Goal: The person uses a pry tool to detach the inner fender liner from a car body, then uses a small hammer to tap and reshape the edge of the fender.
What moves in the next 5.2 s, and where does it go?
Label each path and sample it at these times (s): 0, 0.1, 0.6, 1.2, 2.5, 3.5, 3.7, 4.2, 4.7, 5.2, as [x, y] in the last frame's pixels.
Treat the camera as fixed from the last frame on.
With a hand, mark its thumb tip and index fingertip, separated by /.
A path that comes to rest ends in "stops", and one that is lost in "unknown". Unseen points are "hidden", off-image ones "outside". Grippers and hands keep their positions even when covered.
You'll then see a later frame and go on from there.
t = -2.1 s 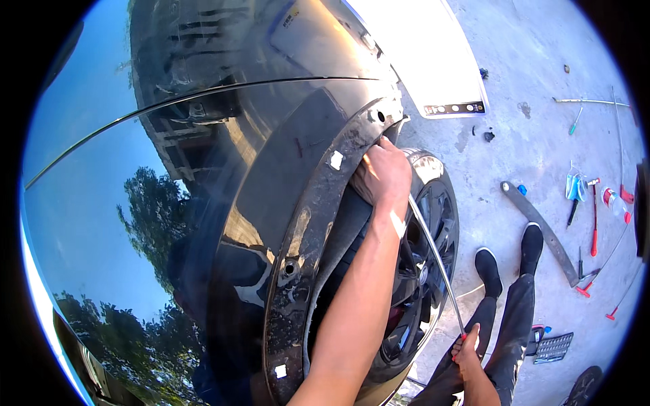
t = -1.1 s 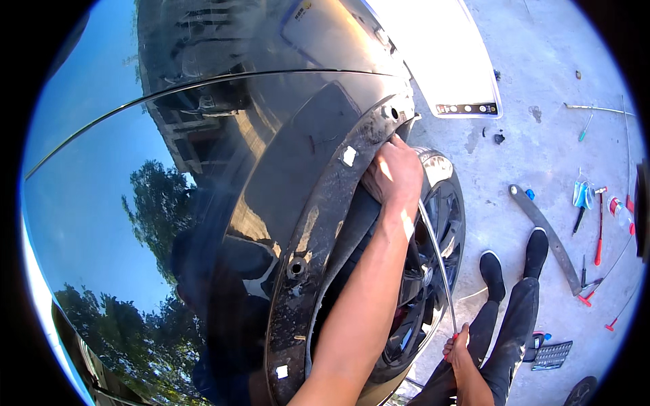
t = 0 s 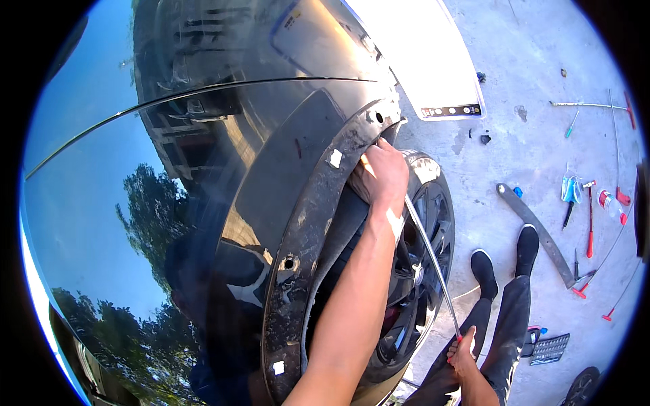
left hand: [383, 138]/[371, 137] [384, 137]/[371, 137] [383, 136]/[370, 140] [381, 140]/[368, 144] [383, 136]/[372, 144] [384, 136]/[376, 149] [380, 136]/[370, 148] [380, 138]/[371, 147] [386, 136]/[386, 153] [387, 138]/[381, 155]
right hand: [473, 326]/[460, 342] [474, 328]/[460, 343] [468, 325]/[455, 342] [467, 321]/[455, 339] [471, 327]/[459, 344] [467, 326]/[455, 344] [471, 327]/[458, 344] [471, 327]/[459, 344] [467, 329]/[455, 344] [457, 335]/[453, 349]

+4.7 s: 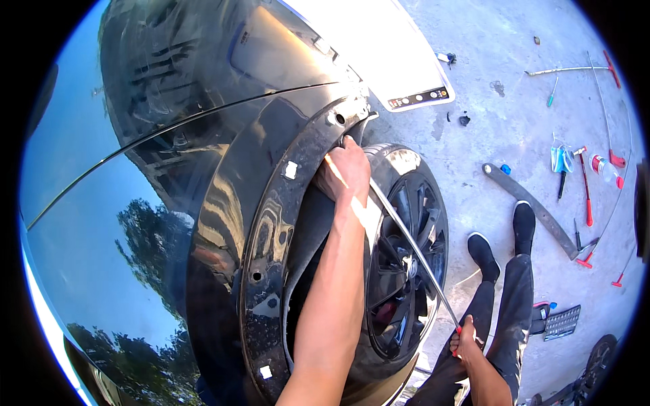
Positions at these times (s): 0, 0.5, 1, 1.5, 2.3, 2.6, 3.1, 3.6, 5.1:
left hand: [350, 138]/[354, 153] [352, 138]/[350, 156] [348, 142]/[345, 157] [345, 140]/[341, 151] [344, 138]/[343, 153] [344, 139]/[344, 153] [345, 137]/[346, 152] [341, 141]/[342, 155] [344, 143]/[347, 155]

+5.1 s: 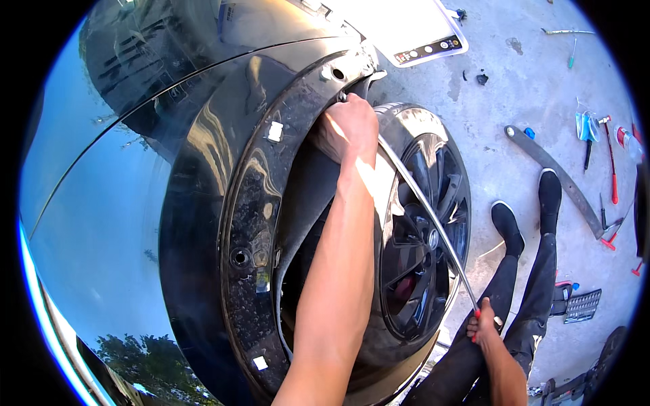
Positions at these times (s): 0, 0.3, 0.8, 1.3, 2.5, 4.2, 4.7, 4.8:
right hand: [488, 294]/[479, 314] [487, 297]/[478, 314] [491, 292]/[484, 311] [492, 288]/[483, 306] [497, 285]/[487, 302] [494, 284]/[486, 302] stops

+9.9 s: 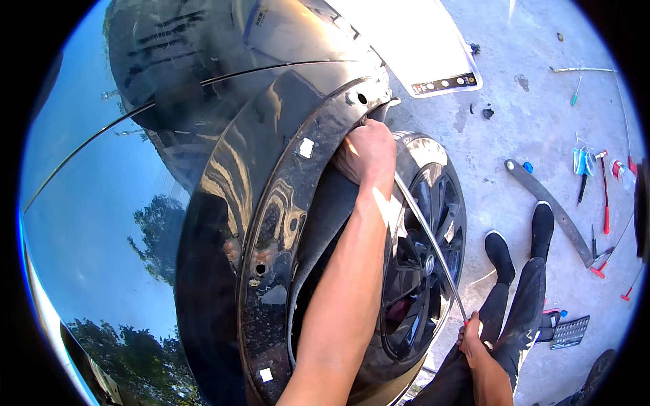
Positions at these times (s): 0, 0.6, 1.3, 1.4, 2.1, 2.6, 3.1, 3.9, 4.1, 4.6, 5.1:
left hand: [370, 128]/[374, 137] [368, 131]/[364, 135] [369, 128]/[364, 131] [372, 130]/[366, 133] [375, 128]/[371, 129] [365, 126]/[357, 133] stops

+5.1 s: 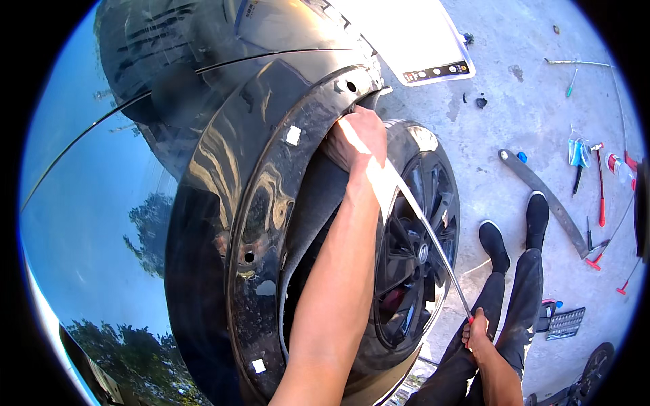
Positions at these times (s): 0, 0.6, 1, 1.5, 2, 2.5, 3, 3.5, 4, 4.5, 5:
left hand: [361, 115]/[356, 124] [367, 117]/[359, 122] [361, 120]/[357, 123] [361, 119]/[359, 126] [368, 105]/[361, 114] [361, 118]/[359, 123] [358, 115]/[356, 116] [357, 113]/[357, 119] [354, 96]/[368, 105] [364, 123]/[359, 121] [361, 124]/[357, 122]
right hand: [479, 308]/[470, 323] [479, 305]/[469, 320] [481, 304]/[472, 320] [471, 305]/[462, 319] [470, 308]/[463, 323] [478, 307]/[468, 322] [476, 308]/[468, 321] [474, 311]/[466, 325] [465, 311]/[460, 325] [475, 309]/[467, 323] [477, 310]/[469, 326]

